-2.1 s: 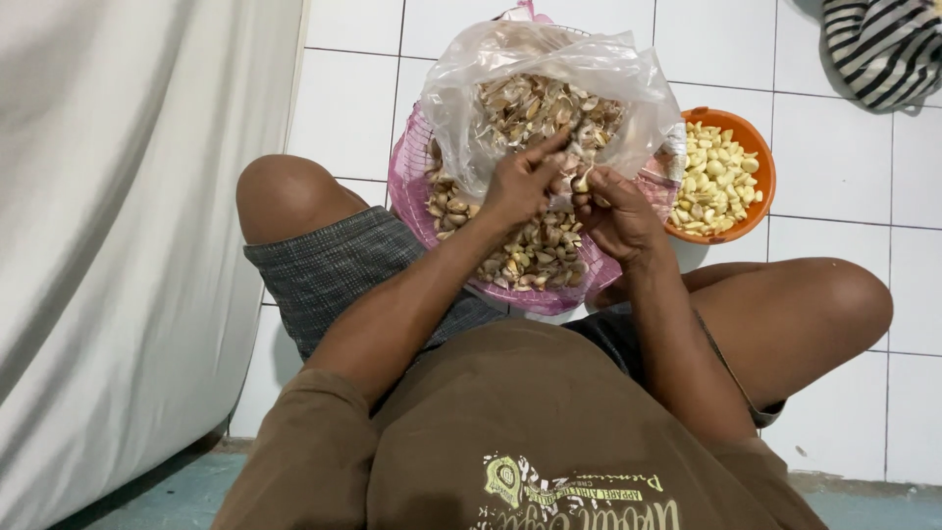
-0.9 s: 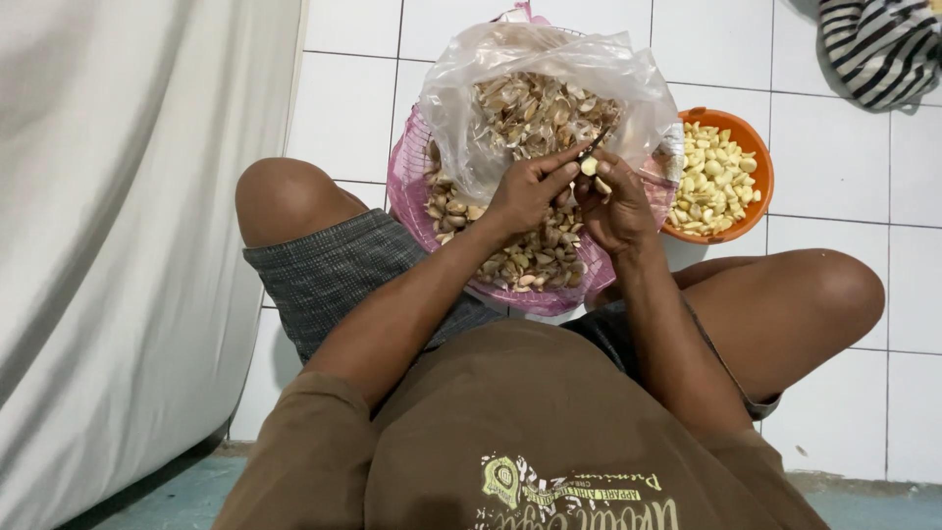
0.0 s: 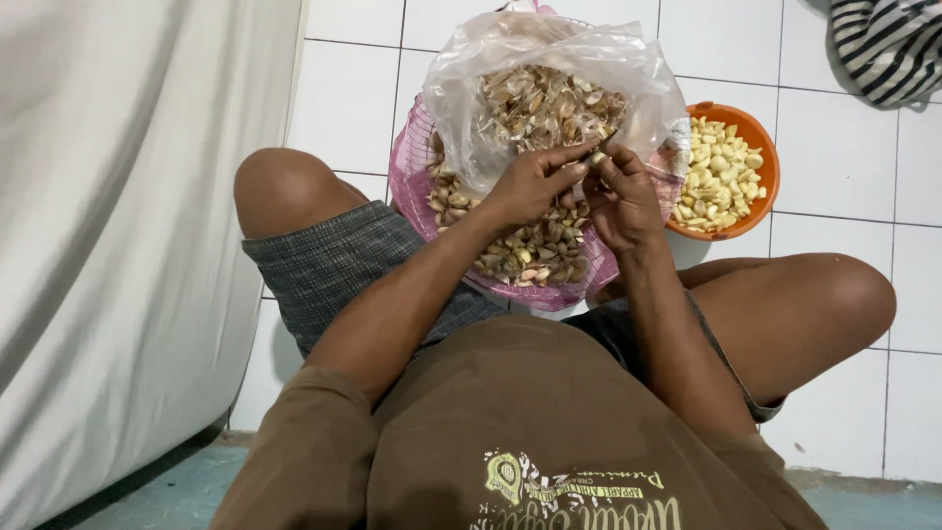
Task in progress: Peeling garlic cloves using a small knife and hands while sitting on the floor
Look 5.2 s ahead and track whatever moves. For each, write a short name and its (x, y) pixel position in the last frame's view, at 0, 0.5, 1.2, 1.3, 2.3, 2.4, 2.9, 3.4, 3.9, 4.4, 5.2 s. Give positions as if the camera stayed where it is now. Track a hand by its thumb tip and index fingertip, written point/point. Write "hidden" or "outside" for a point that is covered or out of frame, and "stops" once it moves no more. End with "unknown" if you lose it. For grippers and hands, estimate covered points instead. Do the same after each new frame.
small black knife: (595, 149) (597, 151) (583, 143) (582, 142) (601, 184) (598, 179) (579, 148) (565, 134) (596, 156) (580, 148) (579, 139)
garlic clove: (598, 159) (600, 186) hidden hidden hidden hidden hidden hidden hidden hidden hidden
garlic clove: hidden hidden hidden hidden (614, 197) (610, 194) (588, 155) (598, 157) (603, 159) (589, 157) (588, 169)
left hand: (578, 172)/(588, 142) (582, 168)/(592, 143) (584, 157)/(576, 105) (583, 159)/(577, 111) (593, 202)/(604, 155) (588, 198)/(598, 154) (571, 158)/(577, 143) (562, 142)/(566, 128) (578, 163)/(584, 133) (570, 160)/(575, 144) (571, 149)/(575, 131)
right hand: (601, 161)/(605, 149) (603, 185)/(614, 161) (579, 271)/(585, 256) (579, 267)/(584, 257) (617, 161)/(611, 165) (607, 159)/(604, 164) (592, 158)/(593, 151) (607, 156)/(603, 154) (610, 151)/(608, 151) (597, 159)/(596, 152) (590, 174)/(600, 147)

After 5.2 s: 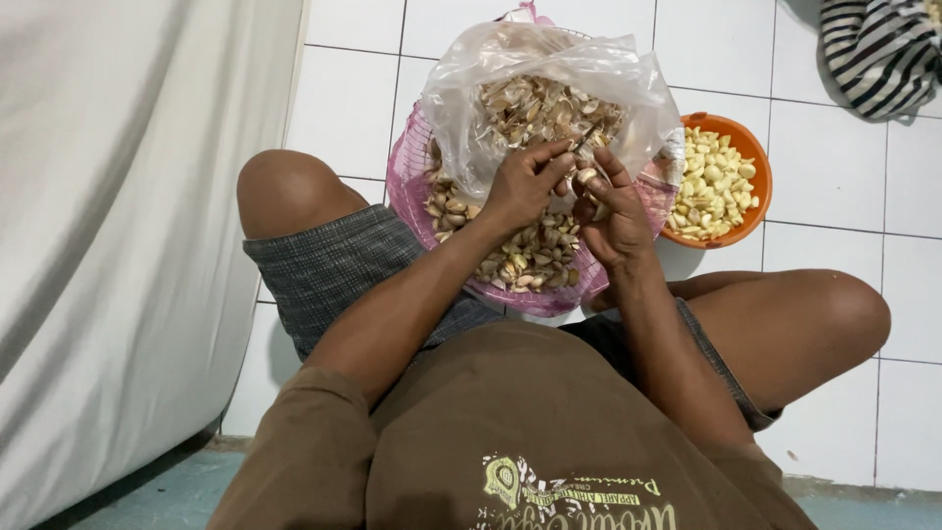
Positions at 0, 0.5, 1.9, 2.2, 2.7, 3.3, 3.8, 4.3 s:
small black knife: (577, 146) (597, 166) (572, 142) (575, 138) (595, 158) (604, 173) (587, 149) (594, 157)
garlic clove: (586, 175) (604, 169) hidden hidden hidden hidden hidden hidden
garlic clove: hidden hidden hidden hidden (625, 198) (599, 190) (596, 165) (593, 170)
left hand: (569, 155)/(574, 137) (587, 180)/(582, 137) (570, 154)/(568, 108) (573, 148)/(573, 107) (584, 178)/(592, 158) (585, 188)/(596, 162) (580, 163)/(580, 130) (580, 173)/(590, 145)
right hand: (588, 180)/(598, 153) (601, 175)/(609, 161) (744, 156)/(744, 155) (571, 235)/(575, 218) (632, 201)/(627, 190) (607, 176)/(599, 169) (602, 164)/(605, 148) (595, 164)/(611, 144)

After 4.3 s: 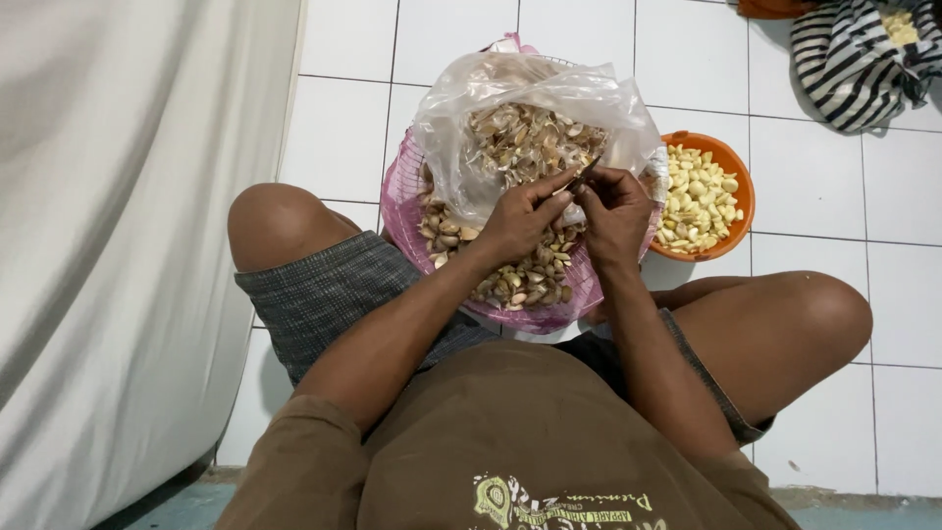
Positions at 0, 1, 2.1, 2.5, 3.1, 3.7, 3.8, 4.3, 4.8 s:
small black knife: (577, 180) (546, 157) (558, 169) (586, 172) (580, 191) (573, 171) (580, 172) (567, 165) (555, 165)
left hand: (564, 196)/(573, 168) (536, 171)/(541, 153) (543, 181)/(551, 161) (572, 189)/(583, 163) (567, 206)/(574, 174) (559, 187)/(566, 164) (563, 187)/(570, 163) (555, 183)/(561, 150) (549, 177)/(547, 149)
right hand: (579, 185)/(593, 167) (564, 194)/(574, 172) (572, 189)/(573, 176) (581, 192)/(583, 184) (589, 180)/(590, 186) (585, 183)/(582, 177) (583, 185)/(585, 178) (596, 231)/(599, 222) (534, 259)/(550, 247)

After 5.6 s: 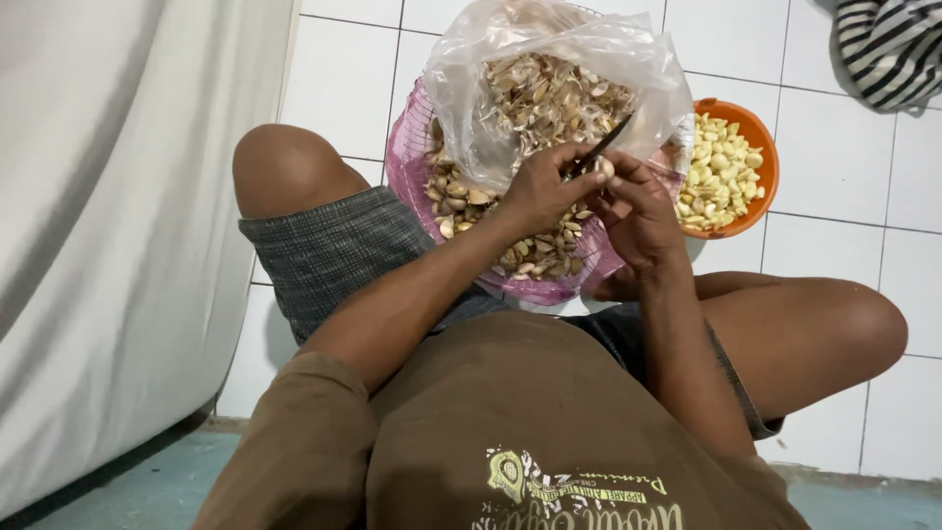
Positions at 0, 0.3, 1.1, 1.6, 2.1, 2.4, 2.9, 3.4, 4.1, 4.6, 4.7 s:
small black knife: (596, 149) (601, 165) (610, 169) (605, 151) (580, 144) (571, 121) (591, 135) (560, 114) (602, 142) (575, 120) (578, 115)
small handful of garlic cloves: (603, 172) (605, 191) (609, 166) (605, 170) (598, 160) (593, 154) (593, 168) (600, 162) (602, 169) (606, 154) (612, 151)
left hand: (605, 178)/(600, 150) (596, 194)/(606, 172) (590, 190)/(599, 152) (581, 169)/(595, 138) (572, 151)/(577, 138) (566, 137)/(564, 119) (581, 142)/(589, 126) (550, 126)/(553, 107) (578, 156)/(591, 129) (565, 135)/(556, 84) (567, 138)/(578, 97)
right hand: (611, 181)/(610, 156) (610, 186)/(609, 172) (611, 162)/(616, 156) (607, 157)/(615, 151) (603, 157)/(603, 145) (602, 160)/(604, 138) (619, 143)/(594, 136) (611, 143)/(605, 141) (614, 144)/(600, 154) (618, 156)/(611, 123) (609, 163)/(615, 125)

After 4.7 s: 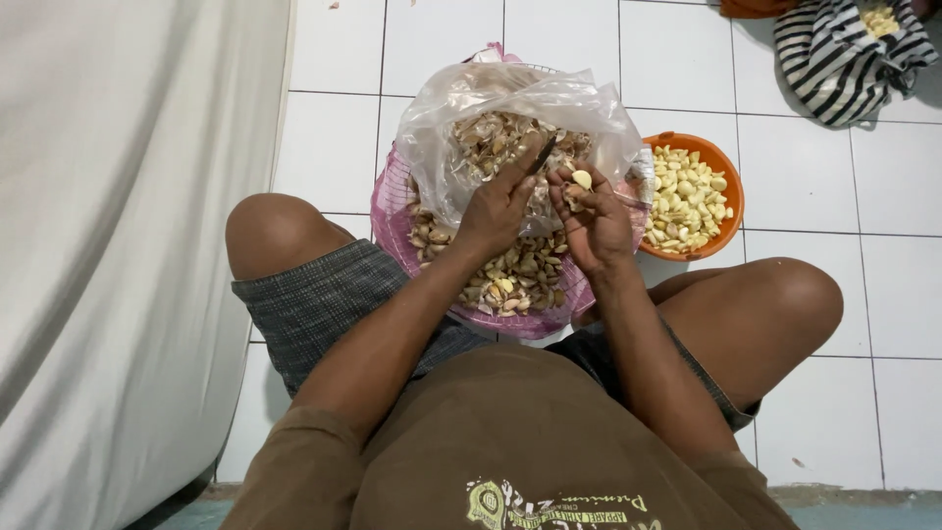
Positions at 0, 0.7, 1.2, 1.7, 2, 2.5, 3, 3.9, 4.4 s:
small black knife: (539, 159) (540, 185) (539, 171) (524, 171) (539, 177) (568, 192) (570, 203) (557, 181) (562, 178)
small handful of garlic cloves: (578, 187) (560, 213) (558, 212) (556, 208) (558, 212) (571, 212) (574, 218) (567, 194) (564, 199)
left hand: (530, 180)/(537, 143) (546, 201)/(547, 180) (560, 207)/(554, 203) (544, 190)/(541, 189) (549, 193)/(536, 185) (553, 210)/(565, 176) (559, 215)/(571, 177) (550, 194)/(542, 156) (548, 192)/(560, 170)
right hand: (577, 198)/(578, 163) (557, 195)/(561, 191) (561, 190)/(564, 199) (559, 184)/(562, 196) (558, 190)/(555, 192) (580, 180)/(573, 194) (575, 181)/(575, 202) (567, 192)/(572, 177) (568, 192)/(566, 189)

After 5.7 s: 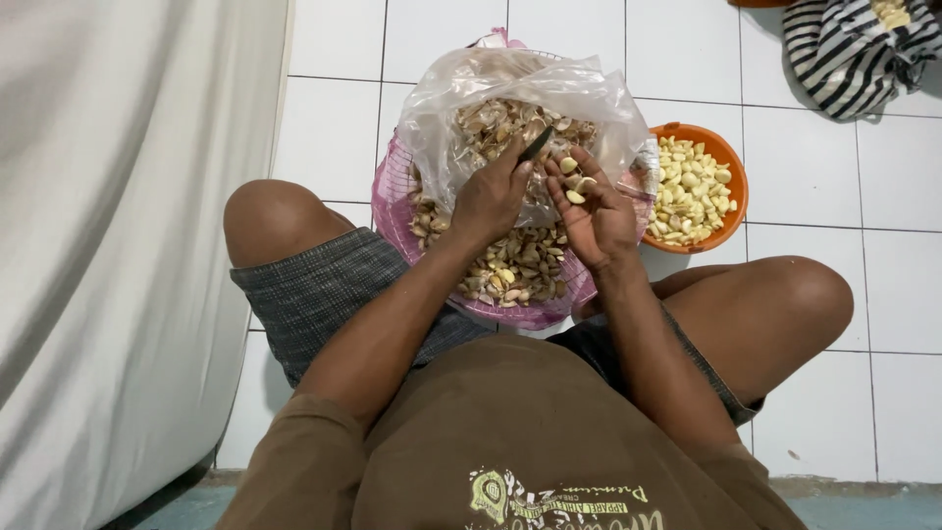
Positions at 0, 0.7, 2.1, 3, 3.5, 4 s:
small black knife: (534, 146) (546, 170) (561, 166) (554, 164) (571, 175) (574, 175)
left hand: (527, 169)/(522, 138) (546, 192)/(546, 165) (552, 193)/(559, 171) (546, 176)/(553, 152) (560, 191)/(571, 163) (564, 195)/(568, 166)
right hand: (582, 189)/(571, 150) (556, 188)/(568, 160) (567, 176)/(568, 163) (578, 172)/(571, 178) (583, 168)/(568, 174) (584, 169)/(578, 175)

